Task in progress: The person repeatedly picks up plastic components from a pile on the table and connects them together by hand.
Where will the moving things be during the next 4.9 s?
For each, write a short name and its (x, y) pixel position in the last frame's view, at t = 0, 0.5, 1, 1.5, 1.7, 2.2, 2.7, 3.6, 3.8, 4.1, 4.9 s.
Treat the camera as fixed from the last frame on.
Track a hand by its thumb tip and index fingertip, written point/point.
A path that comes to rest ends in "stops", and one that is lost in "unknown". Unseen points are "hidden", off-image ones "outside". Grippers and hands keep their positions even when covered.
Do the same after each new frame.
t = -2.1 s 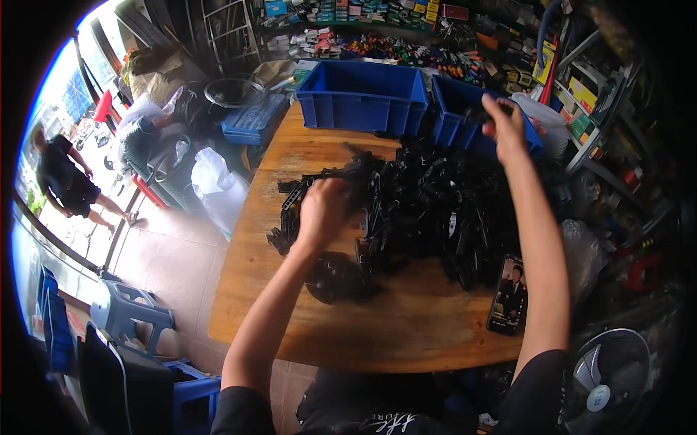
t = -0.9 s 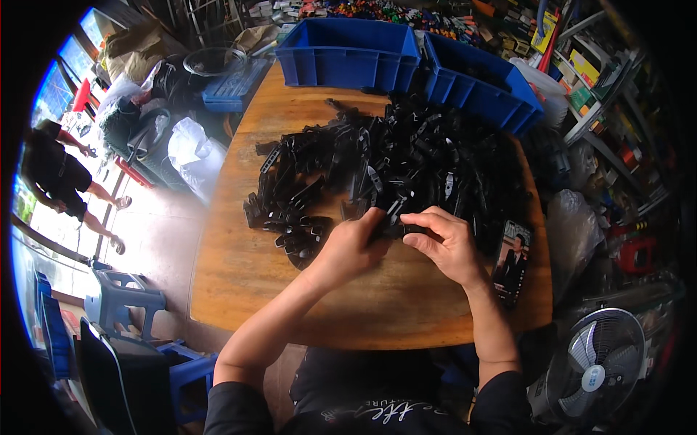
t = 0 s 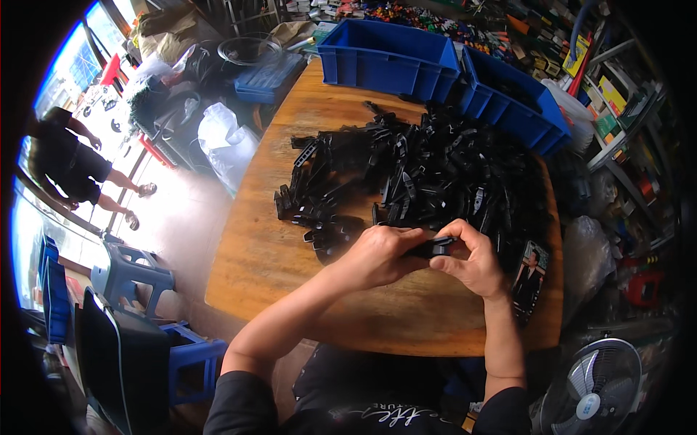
black hinged plastic body: (423, 248) (340, 175) hidden hidden hidden hidden hidden hidden hidden hidden hidden
black hinged plastic body: hidden hidden hidden (363, 171) (379, 185) (405, 213) (415, 218) (419, 229) (407, 227) (416, 231) (422, 248)
small black plastic cover: hidden hidden hidden (423, 246) (427, 240) (443, 229) (439, 229) (443, 239) (435, 235) (441, 237) (437, 248)
left hand: (422, 264)/(424, 245) (345, 189)/(338, 179) (330, 181)/(334, 172) (376, 186)/(377, 169) (395, 199)/(390, 188) (416, 229)/(420, 223) (419, 238)/(425, 222) (418, 247)/(422, 231) (409, 246)/(415, 227) (417, 254)/(416, 234) (431, 266)/(433, 240)
right hand: (429, 263)/(439, 243) (422, 247)/(424, 236) (407, 248)/(396, 231) (414, 252)/(417, 242) (422, 247)/(420, 236) (437, 239)/(435, 236) (434, 241)/(431, 236) (443, 239)/(439, 230) (433, 242)/(431, 225) (432, 246)/(434, 226) (425, 264)/(440, 237)

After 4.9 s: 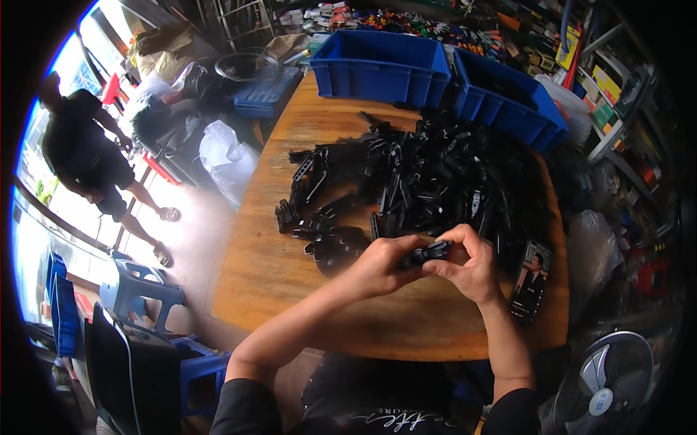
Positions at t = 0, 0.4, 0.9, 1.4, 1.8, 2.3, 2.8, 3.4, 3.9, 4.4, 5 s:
black hinged plastic body: hidden hidden hidden hidden (329, 184) (401, 238) (413, 239) (419, 252) (431, 258) (519, 60) hidden
small black plastic cover: hidden (407, 250) (407, 250) (411, 260) (436, 250) (440, 243) (439, 245) (438, 256) (439, 260) hidden hidden
left hand: (432, 272)/(433, 246) (349, 201)/(337, 185) (318, 191)/(324, 176) (324, 197)/(335, 179) (356, 189)/(355, 182) (418, 249)/(420, 232) (417, 261)/(417, 236) (427, 272)/(428, 243) (427, 278)/(426, 225) (325, 201)/(311, 194) (378, 211)/(379, 200)
right hand: (426, 270)/(440, 242) (434, 251)/(442, 227) (431, 249)/(431, 241) (416, 268)/(413, 255) (423, 255)/(425, 240) (431, 253)/(433, 238) (427, 253)/(434, 238) (429, 265)/(438, 234) (409, 271)/(425, 251) (504, 67)/(514, 53) (405, 208)/(409, 186)

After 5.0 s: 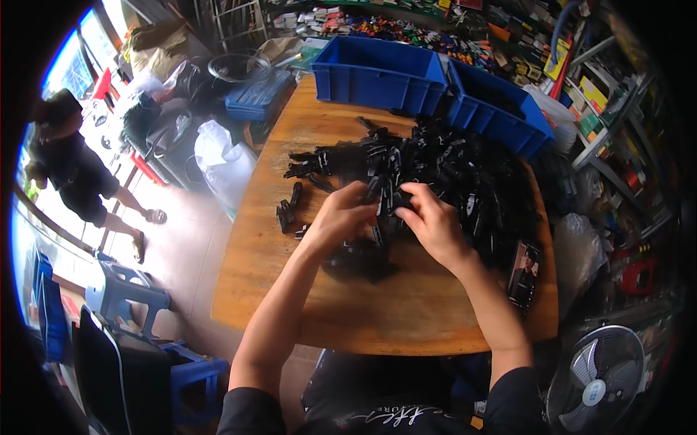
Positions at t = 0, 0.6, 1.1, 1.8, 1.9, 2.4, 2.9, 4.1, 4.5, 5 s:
black hinged plastic body: (371, 196) (412, 231) (411, 230) (419, 227) (422, 227) (410, 252) (338, 191) hidden hidden hidden
small black plastic cover: (402, 199) (430, 236) (427, 232) (434, 224) (437, 224) hidden hidden hidden hidden hidden
black hinged plastic body: hidden hidden hidden hidden hidden hidden hidden hidden (342, 190) (397, 229)
small black plastic cover: hidden hidden hidden hidden hidden hidden (386, 277) (380, 282) (396, 272) (425, 231)
left hand: (375, 214)/(375, 204) (408, 242)/(415, 223) (417, 243)/(418, 223) (424, 232)/(418, 224) (425, 236)/(420, 227) (409, 264)/(415, 241) (341, 196)/(334, 186) (336, 212)/(352, 197) (342, 202)/(345, 191) (407, 248)/(404, 226)
right hand: (402, 211)/(406, 189) (427, 235)/(423, 224) (424, 236)/(422, 225) (431, 229)/(434, 210) (435, 232)/(434, 216) (411, 260)/(420, 243) (444, 228)/(447, 224) (388, 286)/(388, 276) (390, 278)/(391, 260) (424, 237)/(424, 223)

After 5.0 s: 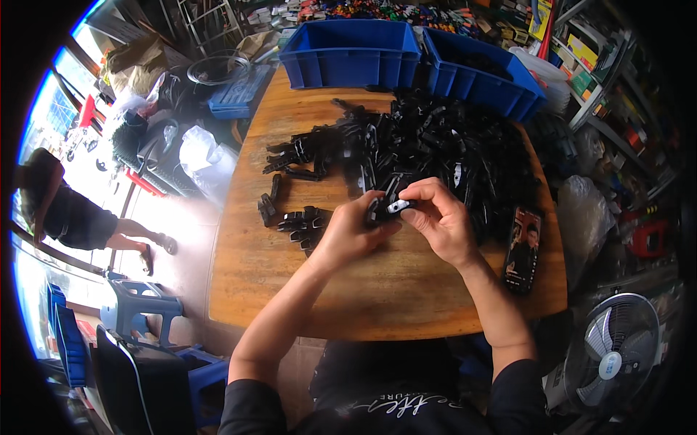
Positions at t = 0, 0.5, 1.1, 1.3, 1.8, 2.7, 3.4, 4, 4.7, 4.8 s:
black hinged plastic body: (305, 174) (305, 174) (305, 174) (315, 177) (321, 187) (372, 231) (379, 213) (384, 220) (404, 225) (400, 223)
small black plastic cover: hidden hidden hidden (423, 211) (420, 211) (411, 208) (414, 198) (417, 201) hidden hidden
left hand: (392, 225)/(387, 202) (393, 229)/(390, 212) (304, 183)/(302, 170) (310, 190)/(312, 176) (323, 191)/(322, 178) (392, 216)/(398, 214) (412, 225)/(399, 211) (419, 232)/(407, 189) (419, 246)/(396, 183) (414, 252)/(393, 185)
right hand: (406, 212)/(404, 197) (403, 219)/(407, 197) (423, 200)/(423, 191) (426, 216)/(423, 206) (419, 220)/(423, 208) (410, 208)/(411, 197) (411, 204)/(414, 186) (408, 224)/(415, 192) (393, 241)/(401, 207) (391, 228)/(396, 208)

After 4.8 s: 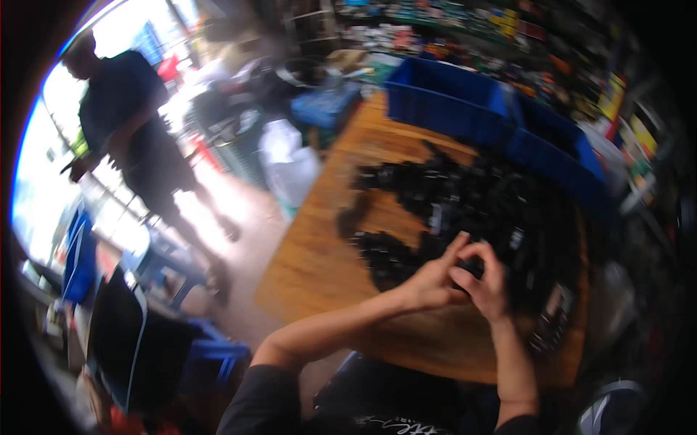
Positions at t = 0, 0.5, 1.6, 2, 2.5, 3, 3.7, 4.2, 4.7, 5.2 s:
black hinged plastic body: hidden hidden (383, 175) (369, 182) (463, 241) (471, 268) (470, 278) (477, 287) (425, 216) hidden
small black plastic cover: hidden (513, 307) (501, 279) (500, 283) (486, 276) (487, 276) (486, 277) (489, 285) hidden hidden
left hand: (465, 297)/(463, 234) (387, 189)/(375, 170) (383, 185)/(377, 166) (363, 177)/(359, 163) (448, 251)/(449, 236) (467, 282)/(467, 279) (477, 295)/(472, 276) (476, 303)/(471, 286) (433, 230)/(436, 220) (422, 234)/(439, 225)
right hand: (456, 270)/(464, 255) (579, 120)/(577, 124) (499, 296)/(502, 276) (500, 294)/(501, 275) (492, 293)/(485, 260) (479, 283)/(487, 262) (479, 285)/(483, 264) (486, 292)/(489, 279) (476, 281)/(479, 262) (461, 287)/(456, 277)

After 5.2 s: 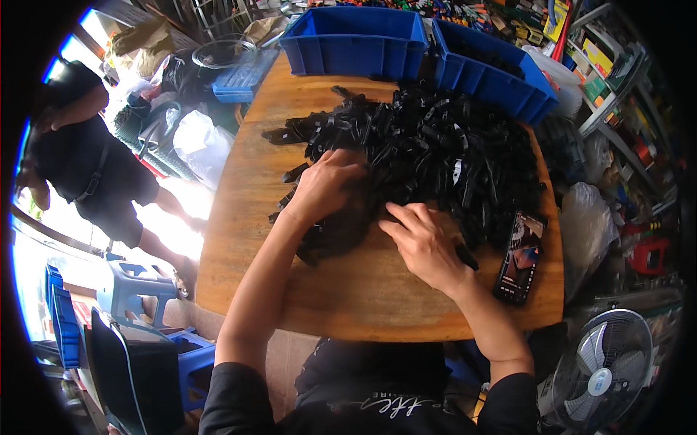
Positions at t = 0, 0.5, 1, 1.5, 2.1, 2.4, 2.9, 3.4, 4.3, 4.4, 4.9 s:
black hinged plastic body: hidden (364, 148) (343, 171) (371, 200) (397, 223) (399, 226) (397, 216) hidden hidden hidden hidden
small black plastic cover: hidden hidden (403, 225) (407, 235) (422, 226) (416, 228) (411, 216) hidden hidden hidden hidden
black hinged plastic body: hidden hidden hidden hidden hidden hidden hidden hidden (390, 216) (395, 223) (405, 228)
small black plastic cover: hidden hidden hidden hidden hidden hidden hidden (412, 215) (420, 223) (420, 223) (427, 228)
left hand: (343, 188)/(360, 174) (359, 181)/(353, 164) (356, 191)/(354, 180) (381, 223)/(384, 213) (395, 243)/(394, 221) (403, 245)/(396, 224) (392, 231)/(402, 204) (343, 194)/(358, 174) (391, 239)/(391, 217) (399, 242)/(394, 219) (414, 251)/(407, 230)
right hand: (400, 237)/(390, 228) (414, 231)/(407, 213) (419, 223)/(416, 218) (422, 242)/(418, 228) (416, 237)/(419, 221) (415, 234)/(421, 209) (420, 231)/(425, 210) (419, 225)/(415, 209) (414, 234)/(417, 214) (414, 235)/(418, 215) (417, 242)/(425, 212)

